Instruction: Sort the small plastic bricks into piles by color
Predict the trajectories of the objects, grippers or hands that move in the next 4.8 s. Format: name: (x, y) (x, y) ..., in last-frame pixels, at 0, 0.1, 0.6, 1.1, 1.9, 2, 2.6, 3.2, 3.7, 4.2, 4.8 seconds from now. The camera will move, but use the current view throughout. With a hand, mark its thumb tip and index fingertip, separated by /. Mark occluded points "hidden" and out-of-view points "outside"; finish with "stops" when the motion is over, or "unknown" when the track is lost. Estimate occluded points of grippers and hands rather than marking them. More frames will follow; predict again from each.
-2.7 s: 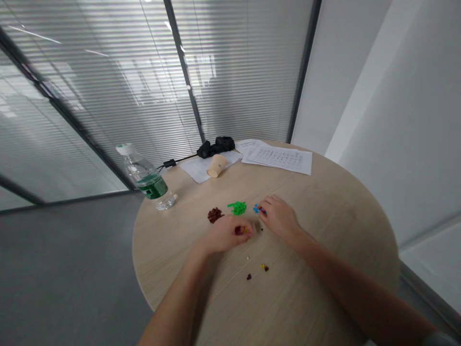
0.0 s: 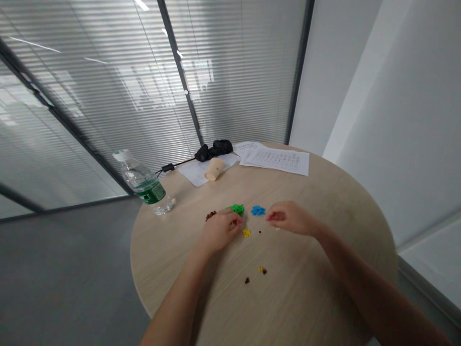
dark brown brick: (247, 281) (247, 281) (247, 281) (247, 281) (247, 281) (247, 281) (247, 281) (248, 280) (250, 274) (247, 252) hidden
left hand: (239, 224)/(242, 226) (239, 225)/(241, 228) (239, 226)/(241, 228) (239, 226)/(241, 227) (237, 224)/(240, 226) (237, 223)/(240, 226) (243, 280)/(252, 277) (246, 288)/(253, 289) (248, 278)/(252, 279) (245, 254)/(246, 253) (214, 218)/(213, 216)
right hand: (270, 224)/(267, 225) (265, 243)/(260, 248) (265, 268)/(256, 276) (260, 270)/(257, 272) (251, 228)/(246, 232) (254, 227)/(249, 231) (260, 272)/(255, 270) (249, 232)/(249, 234) (258, 230)/(256, 231) (268, 283)/(262, 278) (263, 275)/(260, 271)

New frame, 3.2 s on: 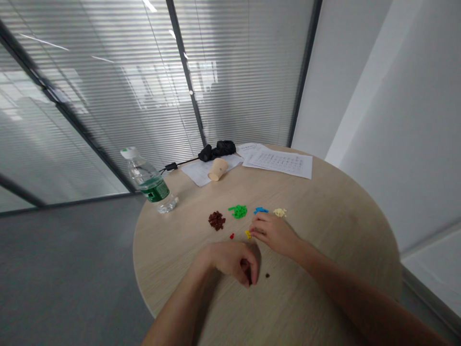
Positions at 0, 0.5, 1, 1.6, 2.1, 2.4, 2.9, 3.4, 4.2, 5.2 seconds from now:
dark brown brick: (250, 282) (252, 275) (250, 253) hidden hidden hidden hidden hidden hidden hidden
left hand: (248, 289)/(254, 291) (250, 280)/(254, 281) (247, 255)/(248, 254) (216, 218)/(215, 216) (258, 225)/(252, 237) (240, 219)/(239, 221) (220, 221)/(219, 221) (225, 213)/(226, 214) stops
right hand: (251, 234)/(251, 235) (260, 232)/(258, 233) (270, 285)/(263, 280) (264, 277)/(262, 273) (254, 229)/(256, 228) (256, 225)/(254, 222) (267, 211)/(264, 213) (278, 199)/(276, 200) (298, 250)/(284, 248) (271, 212)/(268, 208)

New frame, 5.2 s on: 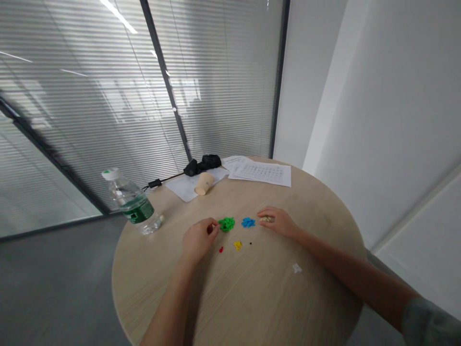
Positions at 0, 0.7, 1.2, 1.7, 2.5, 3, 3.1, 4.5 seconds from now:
pile of cream bricks: (267, 219) (286, 231) (298, 238) (318, 250) stops
pile of blue bricks: (249, 222) (249, 222) (249, 222) (249, 222) (254, 223) (285, 226) (289, 227) (302, 229)
right hand: (259, 222)/(256, 218) (274, 232)/(271, 234) (303, 247)/(299, 249) (292, 229)/(288, 228) (243, 229)/(243, 231) (274, 233)/(274, 235) (277, 233)/(277, 235) (310, 241)/(307, 241)

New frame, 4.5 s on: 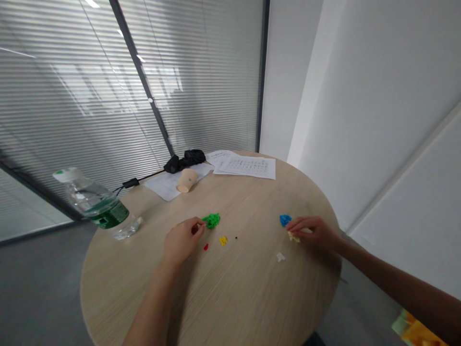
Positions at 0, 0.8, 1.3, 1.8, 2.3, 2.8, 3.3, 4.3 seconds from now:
pile of green bricks: (212, 221) (212, 221) (212, 221) (212, 221) (212, 220) (218, 222) (251, 223) (268, 230)
left hand: (203, 225)/(204, 228) (203, 226)/(203, 228) (203, 226)/(204, 228) (203, 226)/(203, 228) (190, 222)/(192, 225) (193, 223)/(194, 225) stops
right hand: (293, 232)/(289, 232) (293, 246)/(288, 247) (292, 230)/(285, 221) (280, 216)/(275, 213) (205, 232)/(199, 223) (207, 230)/(207, 231) (241, 228)/(241, 229) (258, 232)/(260, 235)

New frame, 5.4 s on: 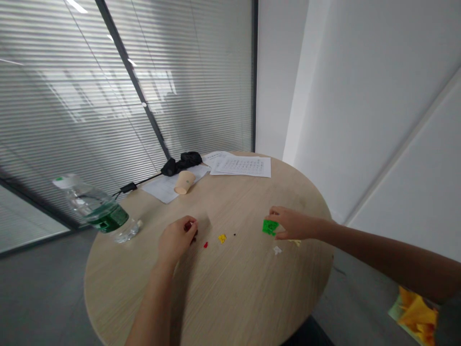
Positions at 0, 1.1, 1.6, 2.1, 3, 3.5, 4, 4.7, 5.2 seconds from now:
right hand: (276, 238)/(267, 225) (279, 221)/(276, 223) (278, 222)/(275, 224) (279, 218)/(273, 221) unknown

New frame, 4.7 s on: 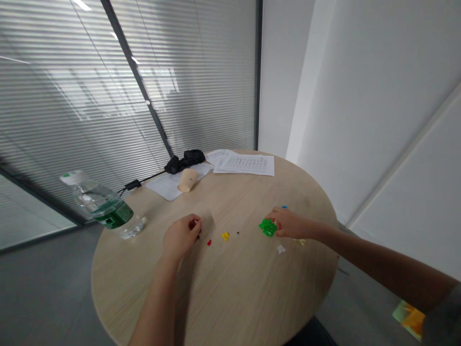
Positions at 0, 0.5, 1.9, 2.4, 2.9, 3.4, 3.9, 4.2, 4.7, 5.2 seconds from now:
left hand: (200, 221)/(200, 225) (201, 223)/(201, 226) (195, 224)/(197, 225) (225, 230)/(229, 215) (229, 231)/(234, 217) (226, 211)/(232, 207) (246, 194)/(254, 193) (268, 193)/(276, 194) (278, 190)/(280, 189) (227, 205)/(228, 202)
right hand: (276, 231)/(267, 226) (259, 225)/(251, 222) (224, 240)/(225, 243) (252, 211)/(246, 208) (296, 218)/(291, 217) (306, 220)/(302, 219) (305, 219)/(301, 219) (304, 219)/(300, 220) (305, 218)/(300, 218) (273, 205)/(267, 200)

